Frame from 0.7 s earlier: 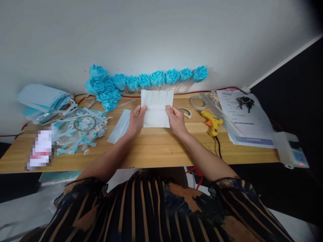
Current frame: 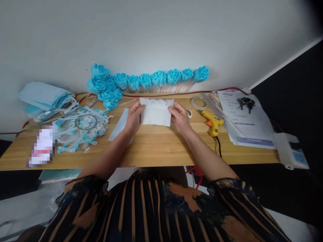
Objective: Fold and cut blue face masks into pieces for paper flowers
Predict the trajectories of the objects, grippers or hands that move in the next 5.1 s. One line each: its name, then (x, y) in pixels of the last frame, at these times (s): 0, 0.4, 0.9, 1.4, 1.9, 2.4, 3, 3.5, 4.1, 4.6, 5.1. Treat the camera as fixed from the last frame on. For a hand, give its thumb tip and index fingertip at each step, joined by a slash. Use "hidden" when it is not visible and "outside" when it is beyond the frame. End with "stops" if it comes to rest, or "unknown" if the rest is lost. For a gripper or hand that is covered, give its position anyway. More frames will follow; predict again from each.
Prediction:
blue and white face mask sheet: (156, 112) (156, 113) (156, 110) (157, 120) (162, 115) (159, 120) (165, 115) (166, 114) (168, 114) (170, 118) (167, 114)
left hand: (147, 106)/(146, 105) (148, 103)/(146, 106) (150, 105)/(143, 96) (158, 112)/(153, 97) (162, 116)/(156, 103) (161, 115)/(159, 115) (162, 120)/(157, 123) (160, 119)/(156, 123) (162, 121)/(158, 125) (166, 127)/(157, 131) (161, 121)/(156, 124)
right hand: (167, 108)/(166, 106) (167, 106)/(165, 108) (165, 107)/(167, 98) (163, 110)/(164, 97) (163, 108)/(165, 112) (160, 114)/(159, 108) (172, 103)/(172, 106) (172, 103)/(172, 105) (175, 100)/(175, 103) stops

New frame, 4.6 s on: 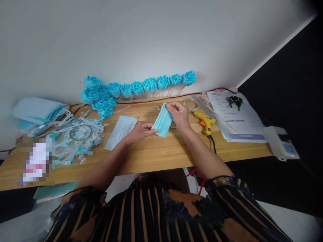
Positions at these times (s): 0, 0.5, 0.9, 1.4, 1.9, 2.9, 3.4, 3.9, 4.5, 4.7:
blue and white face mask sheet: (163, 121) (160, 118) (157, 121) (152, 119) (146, 116) (151, 129) (152, 129) (158, 119) (162, 117) (161, 118)
left hand: (160, 131)/(152, 136) (155, 125)/(150, 129) (152, 118)/(151, 113) (149, 116)/(147, 118) (139, 109)/(141, 109) (151, 119)/(151, 121) (154, 121)/(150, 124) (154, 119)/(150, 125) (155, 122)/(149, 128) (154, 121)/(151, 125)
right hand: (165, 105)/(166, 108) (166, 105)/(166, 108) (159, 111)/(159, 114) (149, 121)/(152, 108) (147, 127)/(147, 118) (152, 116)/(152, 113) (154, 115)/(155, 118) (165, 105)/(167, 110) (172, 102)/(171, 106) (169, 103)/(169, 107)

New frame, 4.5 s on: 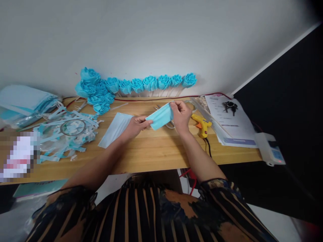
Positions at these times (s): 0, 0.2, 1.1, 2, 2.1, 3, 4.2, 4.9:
blue and white face mask sheet: (160, 117) (159, 117) (152, 122) (141, 118) (144, 119) (156, 117) (155, 121) (143, 115)
left hand: (153, 121)/(147, 127) (152, 120)/(149, 124) (149, 117)/(147, 120) (138, 108)/(136, 116) (141, 110)/(139, 117) (152, 118)/(147, 121) (151, 118)/(150, 114) (136, 106)/(138, 110)
right hand: (171, 102)/(171, 107) (169, 103)/(168, 107) (149, 118)/(151, 108) (142, 132)/(140, 125) (149, 122)/(144, 115) (165, 105)/(165, 112) (157, 112)/(156, 116) (144, 125)/(151, 129)

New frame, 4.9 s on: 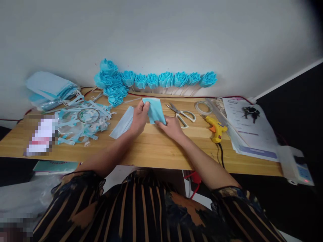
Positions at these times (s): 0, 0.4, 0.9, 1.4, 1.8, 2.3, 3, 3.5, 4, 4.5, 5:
blue and white face mask sheet: (155, 110) (151, 111) (151, 112) (159, 118) (162, 124) (172, 113) (174, 111) (175, 112) (177, 115) (176, 114) (172, 110)
left hand: (150, 101)/(151, 105) (147, 100)/(143, 109) (147, 100)/(143, 109) (155, 108)/(152, 113) (162, 115)/(161, 117) (163, 114)/(159, 117) (164, 113)/(160, 117) (164, 115)/(161, 117) (170, 122)/(163, 125) (169, 119)/(161, 122) (162, 110)/(157, 112)
right hand: (155, 122)/(161, 126) (148, 124)/(157, 130) (162, 111)/(160, 118) (169, 106)/(166, 109) (167, 110)/(166, 114) (185, 100)/(182, 104) (187, 99)/(184, 103) (190, 98)/(186, 103) (190, 98)/(186, 104) (189, 98)/(186, 104) (188, 99)/(184, 105)

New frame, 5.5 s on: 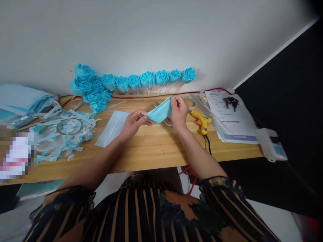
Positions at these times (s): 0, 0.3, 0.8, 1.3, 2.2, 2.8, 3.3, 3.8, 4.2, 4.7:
blue and white face mask sheet: (159, 112) (159, 113) (156, 110) (153, 108) (152, 112) (140, 104) (131, 105) (130, 107) (136, 109) (141, 112)
white-handled scissors: (168, 119) (168, 119) (168, 119) (168, 119) (168, 119) (168, 119) (168, 119) (163, 112) stops
left hand: (150, 115)/(147, 117) (150, 116)/(147, 117) (146, 111)/(142, 114) (144, 110)/(141, 114) (154, 107)/(152, 110) (136, 96)/(137, 98) (127, 97)/(127, 100) (125, 100)/(126, 102) (130, 101)/(130, 106) (136, 104)/(135, 109)
right hand: (172, 95)/(171, 104) (171, 96)/(169, 104) (169, 96)/(168, 103) (166, 92)/(165, 100) (152, 102)/(152, 99) (140, 118)/(140, 107) (160, 113)/(159, 108) (163, 114)/(165, 113) (132, 104)/(143, 115) (142, 95)/(148, 105)

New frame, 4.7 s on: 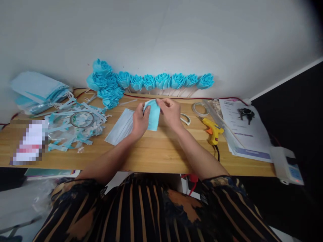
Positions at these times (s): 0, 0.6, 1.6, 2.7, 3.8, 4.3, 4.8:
blue and white face mask sheet: (152, 114) hidden (127, 99) (138, 104) (137, 104) (137, 104) hidden
white-handled scissors: (184, 118) (165, 118) (148, 131) stops
right hand: (156, 97)/(160, 107) (166, 122)/(168, 113) (152, 127)/(142, 131) stops

